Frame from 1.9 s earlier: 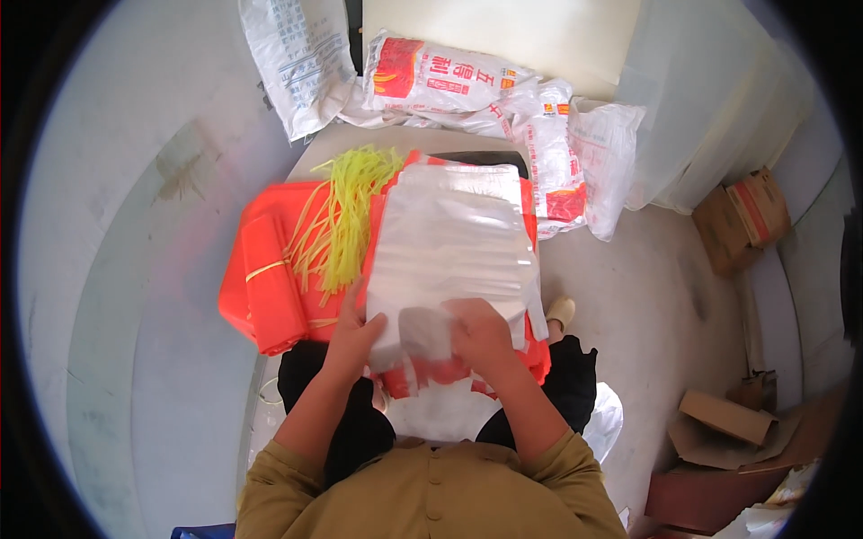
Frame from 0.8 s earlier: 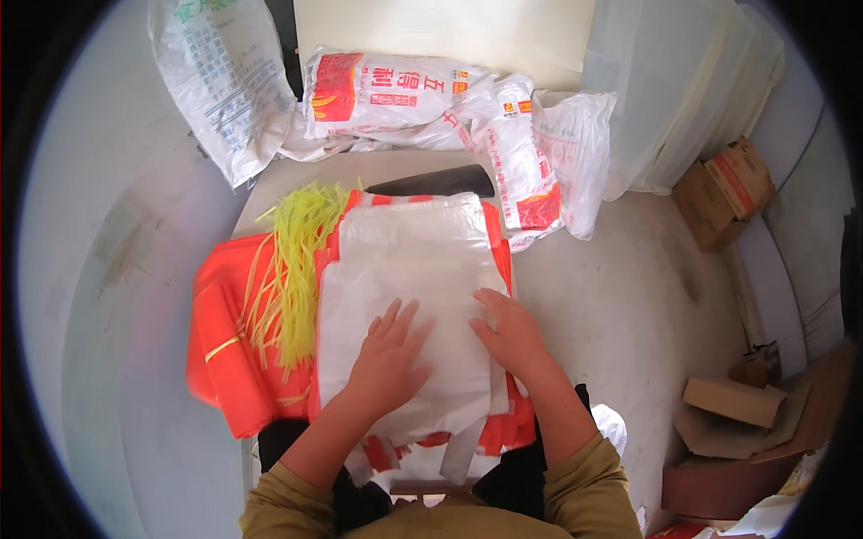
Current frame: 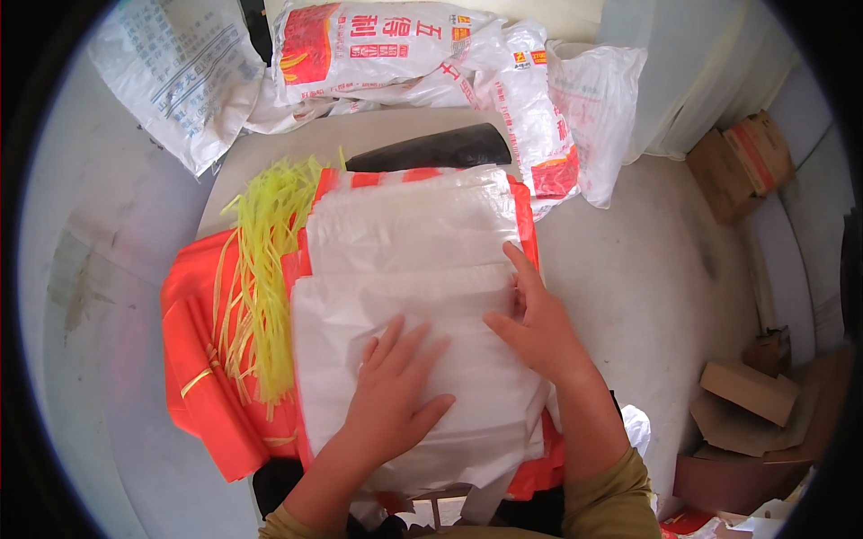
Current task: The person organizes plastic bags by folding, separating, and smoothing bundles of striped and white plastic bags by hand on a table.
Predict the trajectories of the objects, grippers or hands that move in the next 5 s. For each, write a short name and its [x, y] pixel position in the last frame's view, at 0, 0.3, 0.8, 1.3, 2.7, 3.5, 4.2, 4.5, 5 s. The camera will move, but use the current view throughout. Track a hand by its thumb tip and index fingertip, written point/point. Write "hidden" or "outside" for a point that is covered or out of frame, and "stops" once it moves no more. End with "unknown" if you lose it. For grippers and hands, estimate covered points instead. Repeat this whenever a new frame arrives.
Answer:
bundle of white plastic bags: [415, 377] [419, 371] [423, 375] [425, 377] [428, 379] [418, 389] [395, 383] stops
left hand: [441, 402]/[442, 342] [451, 428]/[439, 331] [358, 375]/[404, 310] [337, 346]/[393, 297] [320, 332]/[375, 289] [394, 347]/[409, 319] [426, 375]/[421, 319] [421, 375]/[416, 321] [418, 376]/[415, 324]
right hand: [489, 323]/[506, 254] [495, 311]/[511, 242] [475, 313]/[492, 257] [482, 303]/[482, 266] [478, 316]/[467, 289] [435, 409]/[417, 388] outside outside [450, 383]/[453, 347]

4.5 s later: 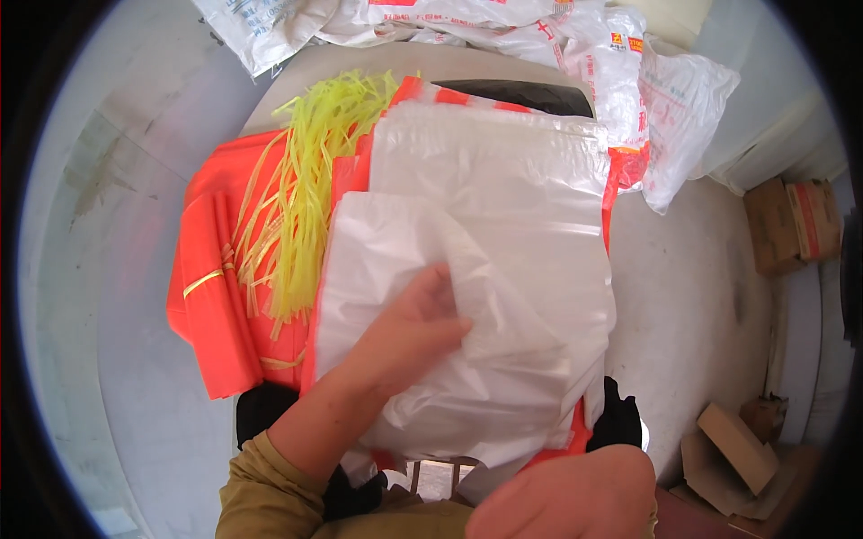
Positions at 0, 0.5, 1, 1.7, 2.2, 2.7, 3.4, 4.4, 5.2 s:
bundle of white plastic bags: [438, 323] [443, 325] [447, 328] [449, 327] [451, 326] stops
left hand: [469, 323]/[475, 262] [467, 324]/[475, 265] [474, 326]/[486, 275] [471, 323]/[486, 276] stops
right hand: outside [502, 340]/[517, 300] [512, 325]/[514, 306] [523, 342]/[546, 322] [502, 332]/[506, 318] [517, 320]/[523, 316] [501, 348]/[506, 320] [574, 317]/[582, 305] [504, 338]/[506, 323]

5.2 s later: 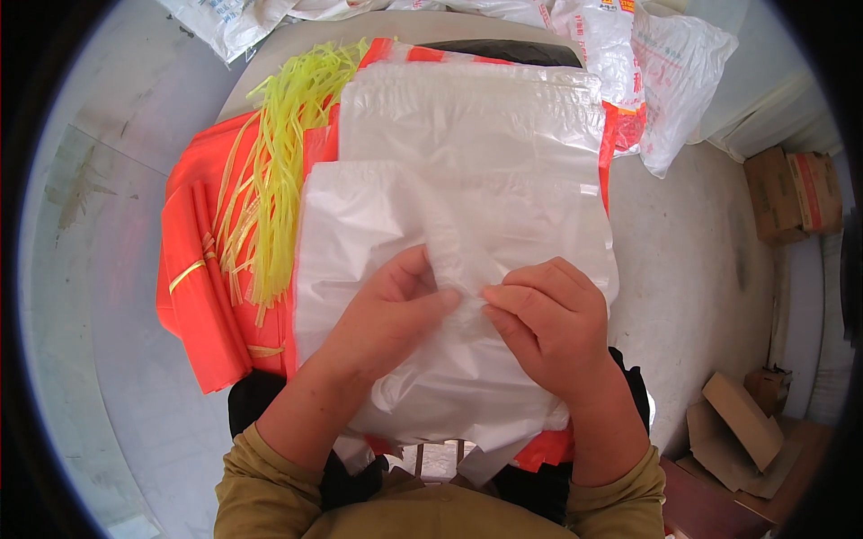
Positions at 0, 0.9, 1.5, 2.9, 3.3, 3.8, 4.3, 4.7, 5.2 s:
right hand: [493, 311]/[493, 294] [544, 322]/[547, 308] [501, 310]/[503, 297] [512, 329]/[521, 318] [489, 326]/[482, 298] [528, 298]/[539, 268] [490, 330]/[488, 300] [496, 319]/[497, 298] [548, 285]/[560, 259]

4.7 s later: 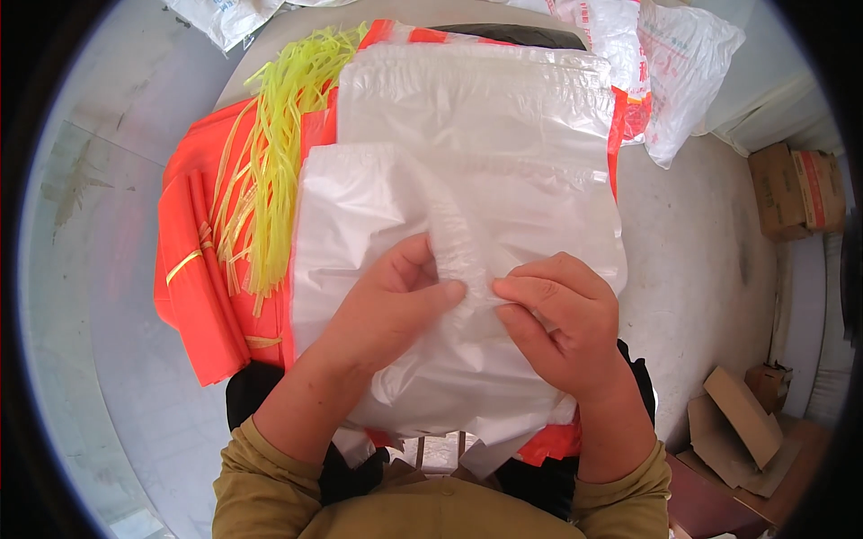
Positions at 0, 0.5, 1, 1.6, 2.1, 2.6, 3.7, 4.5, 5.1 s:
right hand: [501, 309]/[503, 287] [556, 273]/[569, 247] [499, 309]/[501, 281] [489, 327]/[497, 294] [506, 313]/[504, 277] [486, 323]/[489, 296] [518, 292]/[519, 276] [501, 310]/[502, 288] [511, 306]/[511, 283]

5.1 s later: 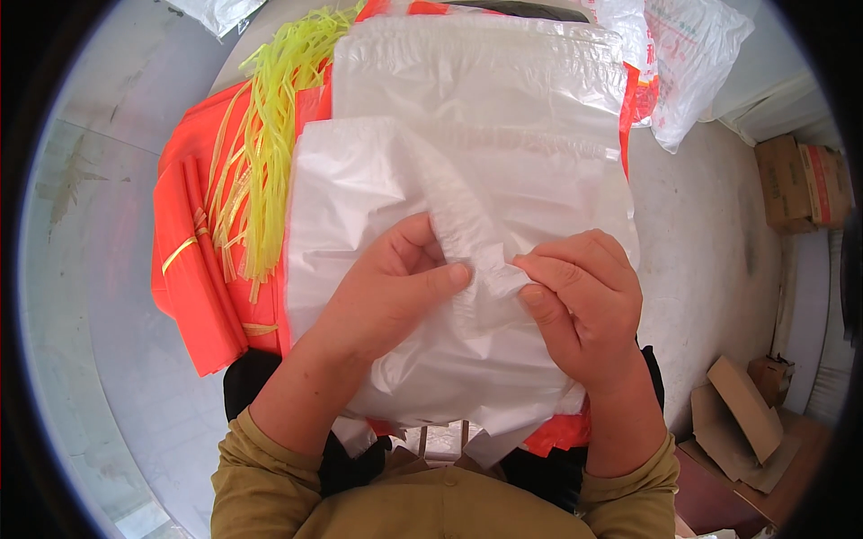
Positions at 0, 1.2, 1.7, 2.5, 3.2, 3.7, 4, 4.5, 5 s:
right hand: [520, 289]/[522, 264] [500, 303]/[507, 274] [587, 254]/[602, 235] [541, 278]/[553, 248] [509, 295]/[514, 276] [539, 277]/[545, 261] [535, 319]/[542, 304] [517, 290]/[523, 278] [535, 272]/[540, 263]

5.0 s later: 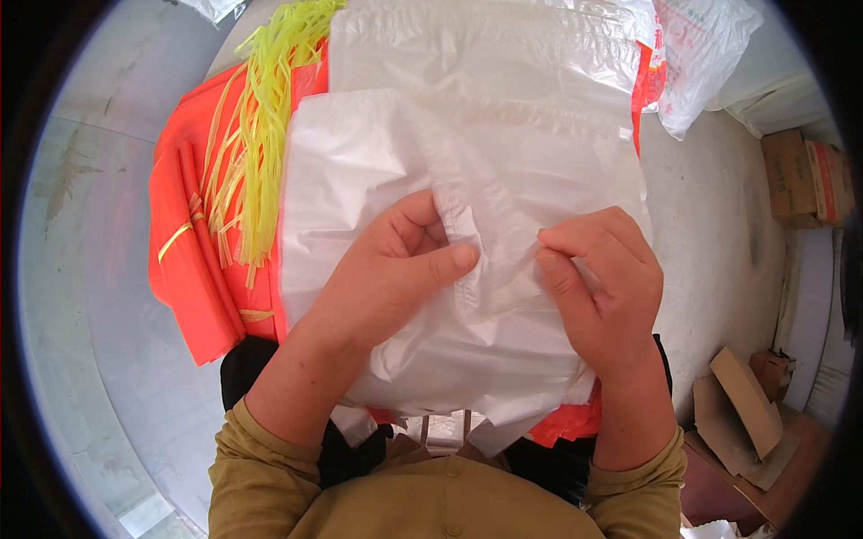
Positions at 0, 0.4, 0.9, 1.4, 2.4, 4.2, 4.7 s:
right hand: [544, 254]/[549, 244] [583, 227]/[582, 218] [587, 232]/[576, 207] [505, 302]/[516, 265] [526, 268]/[533, 255] [574, 239]/[583, 230] [521, 281]/[534, 264]

